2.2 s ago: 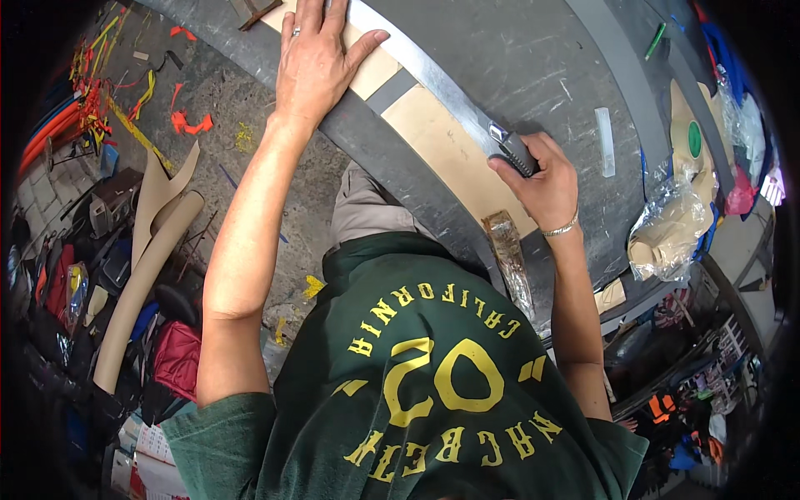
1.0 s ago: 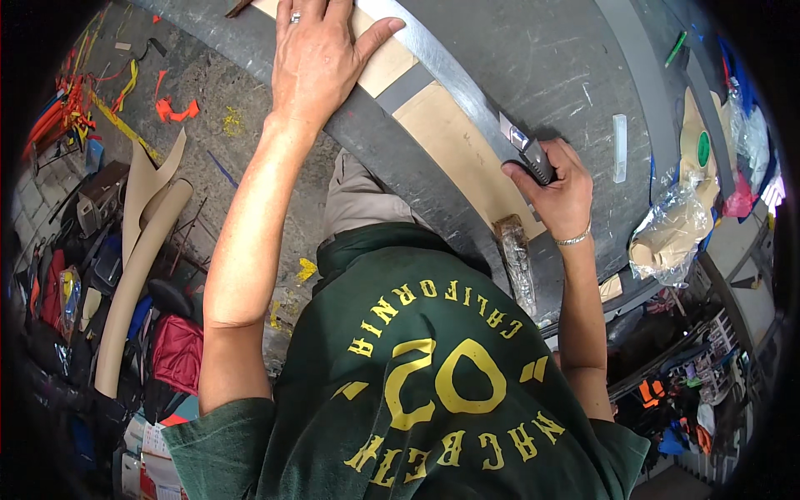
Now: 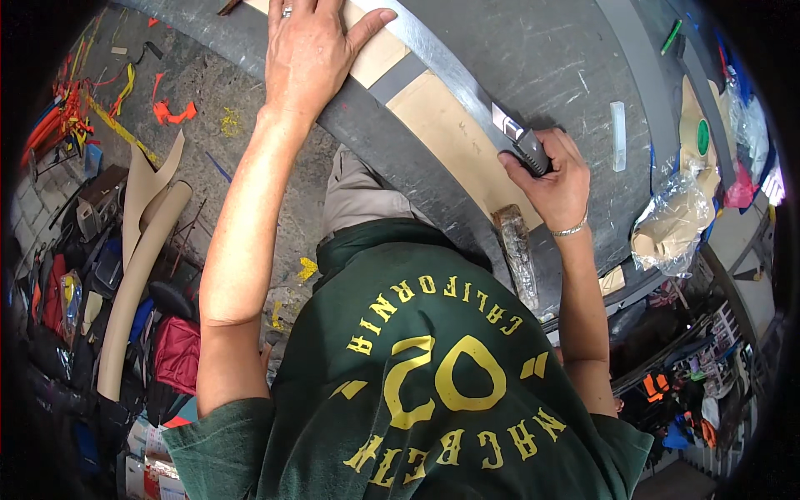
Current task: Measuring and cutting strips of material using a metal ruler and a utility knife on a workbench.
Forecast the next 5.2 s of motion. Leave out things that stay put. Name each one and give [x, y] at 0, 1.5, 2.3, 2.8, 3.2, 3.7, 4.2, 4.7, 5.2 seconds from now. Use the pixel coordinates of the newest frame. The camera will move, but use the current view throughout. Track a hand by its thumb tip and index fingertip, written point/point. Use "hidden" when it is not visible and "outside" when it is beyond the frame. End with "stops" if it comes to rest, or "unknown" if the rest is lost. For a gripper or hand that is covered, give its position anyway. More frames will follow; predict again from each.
utility knife: [522, 141] [535, 222] [536, 232] [485, 103] [446, 72] [449, 76] [459, 78] [451, 80] [452, 79]
long metal ruler: [418, 39] [411, 34] [411, 32] [425, 45] [419, 21] [427, 33] [444, 31] [437, 37] hidden
long plastic-wrapped metal bar: [518, 256] [518, 256] [538, 255] stops
left hand: [395, 19]/outside [380, 13]/outside [372, 8]/outside [390, 35]/outside [397, 17]/outside [411, 33]/outside outside [398, 21]/outside [401, 24]/outside
right hand: [511, 155]/[534, 140] [522, 227]/[548, 206] [530, 245]/[554, 227] [505, 132]/[498, 86] [472, 95]/[445, 53] [476, 97]/[449, 57] [472, 99]/[442, 58] [481, 104]/[460, 57] [482, 107]/[462, 57]

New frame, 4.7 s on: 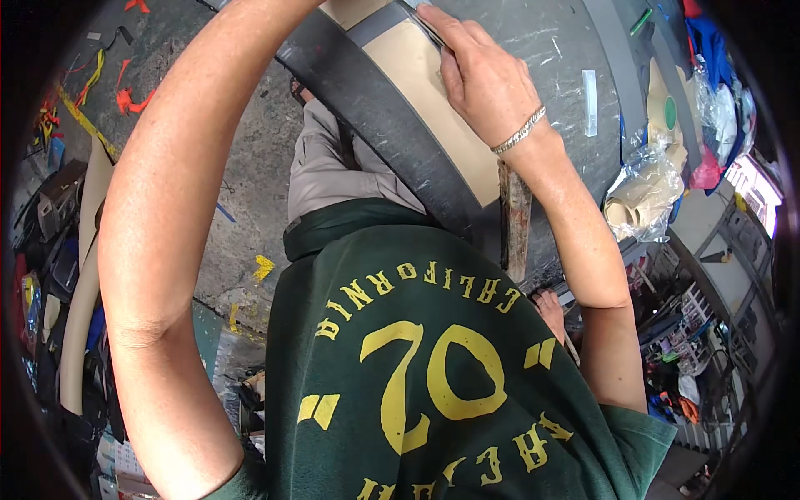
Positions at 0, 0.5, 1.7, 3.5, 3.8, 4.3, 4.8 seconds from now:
utility knife: [429, 32] [429, 34] [432, 37] [428, 36] [433, 40] [449, 46] [551, 71]
long metal ruler: [414, 4] hidden [413, 5] [416, 10] [419, 0] [433, 10] [426, 10]
left hand: outside outside outside outside [430, 5]/outside outside outside
right hand: [458, 56]/[439, 12] [458, 60]/[440, 15] [454, 56]/[428, 13] [450, 62]/[425, 17] [457, 60]/[427, 14] [478, 73]/[447, 28] [551, 93]/[564, 50]

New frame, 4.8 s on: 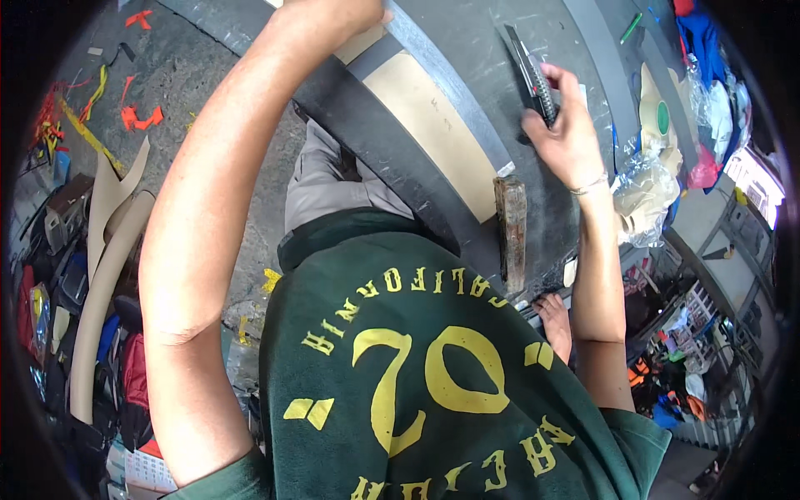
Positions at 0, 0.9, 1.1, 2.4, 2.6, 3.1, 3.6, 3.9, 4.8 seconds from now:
utility knife: [535, 82] outside [362, 12] [382, 29] [371, 32] [371, 25] [377, 22] [378, 22] [381, 33]
left hand: [363, 23]/outside [449, 103]/[422, 54] [448, 100]/[424, 54] [449, 101]/[425, 52] [445, 102]/[422, 53] [446, 102]/[425, 54] stops
right hand: [537, 105]/[547, 60] outside outside outside outside outside outside outside outside

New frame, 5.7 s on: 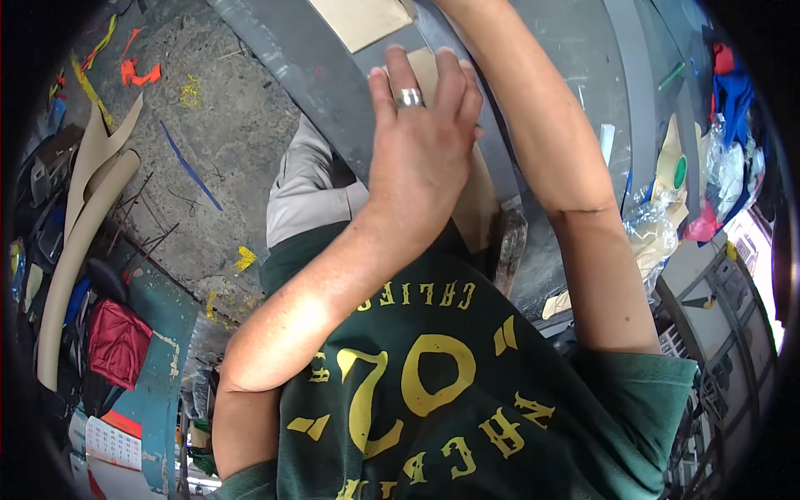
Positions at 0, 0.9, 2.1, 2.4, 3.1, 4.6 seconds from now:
utility knife: [408, 6] [528, 69] [592, 167] stops
small gray rectangular offcut: [384, 47] [394, 35] [470, 101] [436, 103] [643, 34] [621, 54]
short rusty metal weight: hidden outside outside outside outside [375, 50]
left hand: [473, 125]/[466, 67] [357, 56]/[367, 40] [443, 109]/[456, 95] [420, 102]/[422, 82] [581, 56]/[631, 42] [328, 69]/[408, 57]

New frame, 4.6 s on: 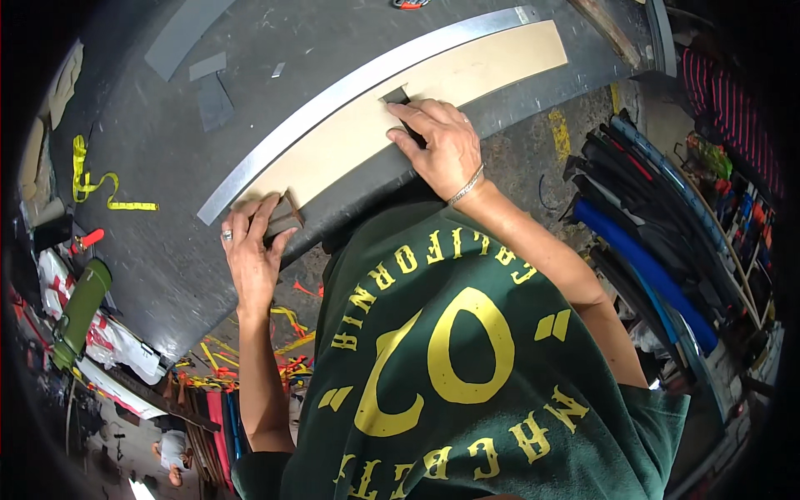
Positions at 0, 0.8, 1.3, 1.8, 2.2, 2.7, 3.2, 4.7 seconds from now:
notched tan cardboard template: [388, 90] [388, 90] [388, 90] [385, 95] [392, 91] [232, 54] outside outside
notched gray strip: hidden hidden hidden hidden [383, 146] [383, 146] [383, 125] [318, 124]
short rusty metal weight: [278, 219] [230, 147] [178, 194] stops
left hand: [294, 232]/[280, 198] [251, 159]/[226, 129] [329, 196]/[290, 143] [330, 190]/[293, 138] [323, 160]/[296, 127] [201, 68]/[192, 59] [362, 156]/[360, 129] [222, 225]/[197, 242]
right hand: [399, 134]/[399, 108] [398, 132]/[399, 98] [396, 134]/[394, 101] [446, 89]/[434, 51] [462, 69]/[456, 40] [383, 26]/[392, 2] [405, 137]/[406, 120] [467, 66]/[496, 30]

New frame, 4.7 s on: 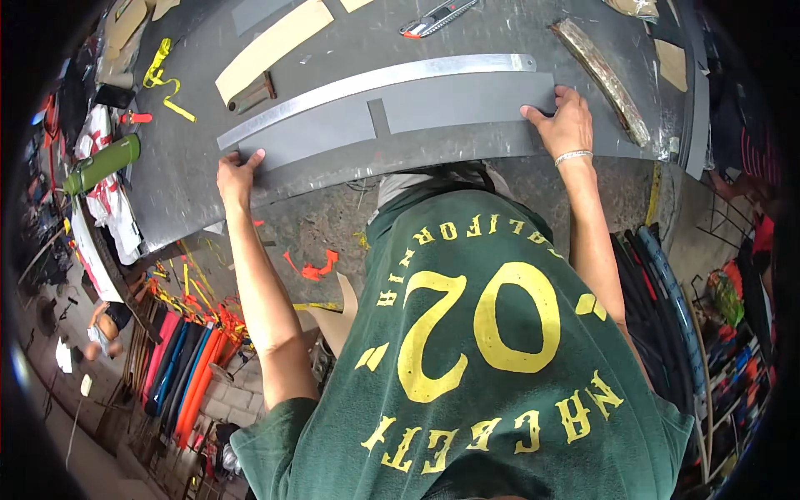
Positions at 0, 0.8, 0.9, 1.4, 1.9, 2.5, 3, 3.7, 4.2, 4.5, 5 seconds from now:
notched gray strip: [390, 102] [387, 107] [390, 104] [390, 107] [502, 106] [685, 86] [691, 78] [678, 69] [675, 67] [688, 71] [696, 83]
left hand: [266, 151]/[236, 156] [263, 154]/[234, 155] [265, 145]/[241, 145] [243, 156]/[241, 152] [307, 182]/[305, 164] [625, 169]/[619, 156] [667, 167]/[658, 158] [660, 167]/[652, 166] [654, 166]/[651, 165] [658, 164]/[649, 162] [620, 182]/[601, 171]
right hand: [529, 108]/[564, 89] [512, 111]/[549, 88] [526, 106]/[559, 88] [539, 95]/[556, 83] [652, 85]/[659, 74] unknown

